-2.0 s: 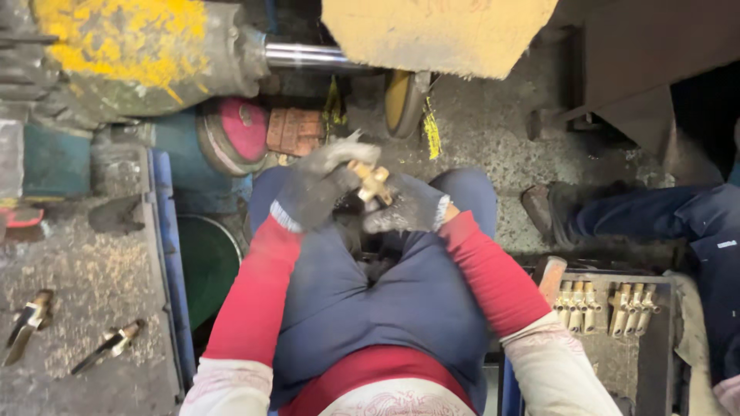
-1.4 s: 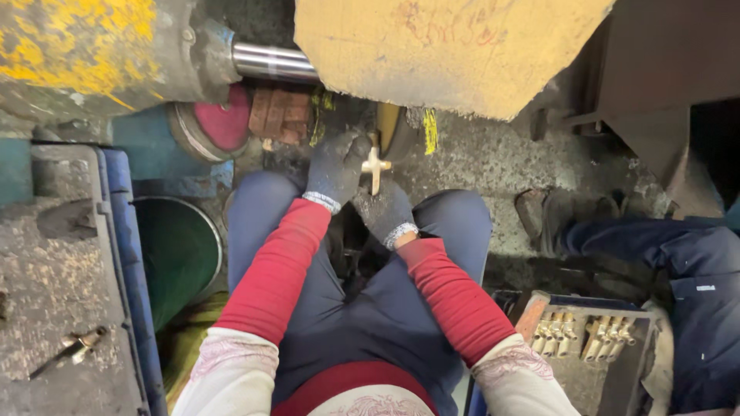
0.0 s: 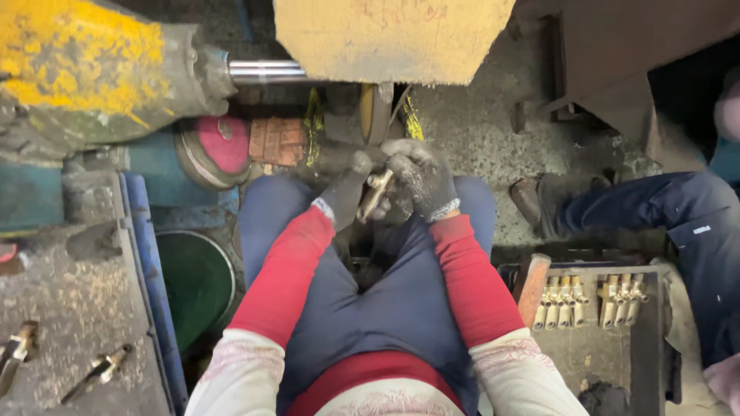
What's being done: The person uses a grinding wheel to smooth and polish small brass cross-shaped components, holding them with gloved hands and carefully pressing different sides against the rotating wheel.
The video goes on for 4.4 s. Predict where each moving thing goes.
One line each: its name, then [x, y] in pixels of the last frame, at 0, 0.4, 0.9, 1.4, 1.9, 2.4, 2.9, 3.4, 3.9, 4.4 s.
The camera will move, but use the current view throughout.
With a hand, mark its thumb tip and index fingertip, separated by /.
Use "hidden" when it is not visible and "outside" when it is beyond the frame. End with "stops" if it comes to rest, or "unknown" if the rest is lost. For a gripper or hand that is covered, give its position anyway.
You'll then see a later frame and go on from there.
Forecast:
brass cross-shaped component: [376, 192] [387, 162] [379, 168] [393, 159] [351, 157] [350, 145] [352, 152] [376, 189] [374, 176] [376, 161]
left hand: [371, 165]/[387, 185] [396, 177]/[387, 177] [388, 183]/[388, 189] [392, 180]/[390, 188] [325, 130]/[334, 120] [318, 123]/[328, 116] [318, 127]/[329, 123] [347, 182]/[349, 168] [356, 158]/[356, 161] [364, 172]/[358, 159]
right hand: [390, 162]/[384, 152] [402, 134]/[399, 125] [389, 165]/[393, 142] [413, 147]/[403, 131] [370, 174]/[367, 164] [374, 152]/[367, 161] [380, 151]/[370, 166] [387, 149]/[361, 158] [372, 196]/[376, 174] [390, 159]/[390, 147]

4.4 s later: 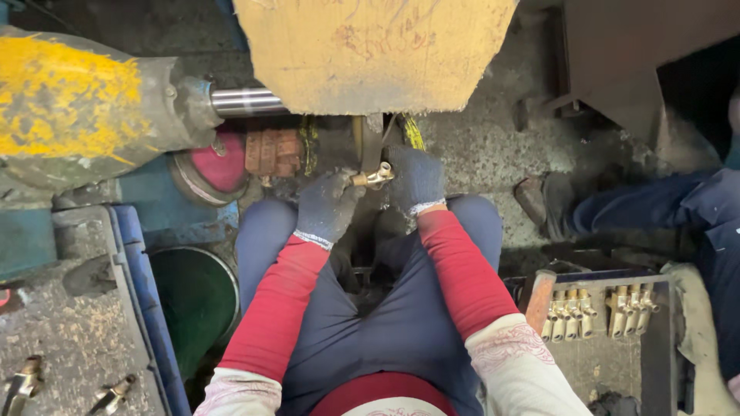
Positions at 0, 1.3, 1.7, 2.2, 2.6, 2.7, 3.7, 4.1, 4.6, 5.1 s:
brass cross-shaped component: [373, 177] [372, 180] [373, 185] [376, 177] [376, 179] [373, 180] [390, 179] [383, 178] [361, 189] [345, 189]
left hand: [361, 190]/[354, 176] [355, 191]/[350, 183] [356, 198]/[356, 177] [358, 180]/[350, 178] [359, 175]/[350, 181] [355, 178]/[354, 185] [364, 164]/[363, 165] [365, 167]/[362, 167] [323, 172]/[346, 172] [363, 196]/[335, 171]
right hand: [388, 173]/[388, 161] [394, 191]/[397, 182] [398, 190]/[393, 178] [396, 183]/[395, 168] [396, 180]/[394, 170] [391, 178]/[390, 169] [385, 197]/[384, 175] [382, 194]/[380, 183] [372, 201]/[363, 193] [368, 187]/[356, 176]

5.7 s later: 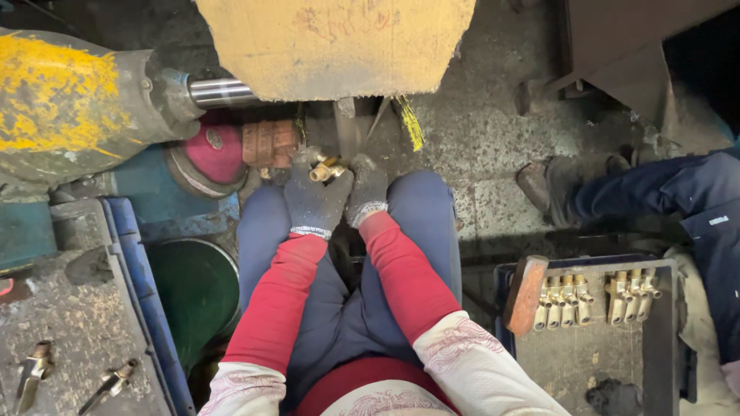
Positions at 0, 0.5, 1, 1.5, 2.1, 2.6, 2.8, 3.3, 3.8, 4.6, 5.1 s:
brass cross-shaped component: [327, 171] [339, 166] [368, 207] [370, 176] [373, 173] [370, 172] [358, 168] [336, 171] [336, 174] [338, 170] [355, 192]
left hand: [346, 171]/[321, 159] [358, 170]/[335, 162] [348, 183]/[359, 172] [352, 166]/[362, 166] [353, 164]/[361, 164] [346, 165]/[354, 166] [340, 164]/[351, 165] [310, 176]/[315, 181] [332, 182]/[322, 171] [340, 167]/[332, 158] [311, 175]/[324, 160]
right hand: [347, 166]/[342, 165] [363, 158]/[351, 157] [361, 180]/[351, 190] [381, 174]/[371, 173] [381, 160]/[375, 170] [381, 180]/[372, 153] [372, 154]/[371, 155] [380, 127]/[344, 156] [383, 142]/[338, 156] [376, 140]/[341, 149] [379, 196]/[366, 190]

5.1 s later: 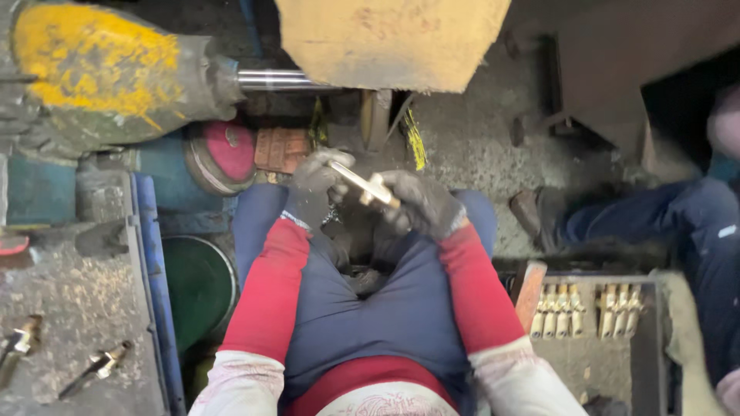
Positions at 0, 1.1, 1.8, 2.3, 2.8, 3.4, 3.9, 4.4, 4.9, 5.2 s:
brass cross-shaped component: [370, 187] [365, 151] [357, 228] [426, 273] [685, 318] [621, 304] [612, 303] [600, 308] stops
reddish-orange polishing compound bar: [528, 296] [528, 296] [528, 296] [528, 296] [528, 296] [528, 296] [528, 296] [528, 296] [532, 282] [533, 279]
left hand: [332, 172]/[343, 161] [374, 178]/[377, 180] [338, 180]/[350, 160] [367, 217]/[377, 206] [402, 237]/[412, 214] [378, 227]/[387, 211] [383, 224]/[390, 211] [389, 226]/[397, 213] [391, 223]/[399, 210] [398, 219]/[407, 207]
right hand: [393, 187]/[381, 185] [364, 181]/[368, 175] [374, 240]/[371, 194] [413, 247]/[415, 219] [544, 272]/[545, 261] [578, 294]/[585, 289] [575, 305]/[577, 302] [571, 310]/[572, 305] [518, 280]/[573, 273] [511, 283]/[567, 259]

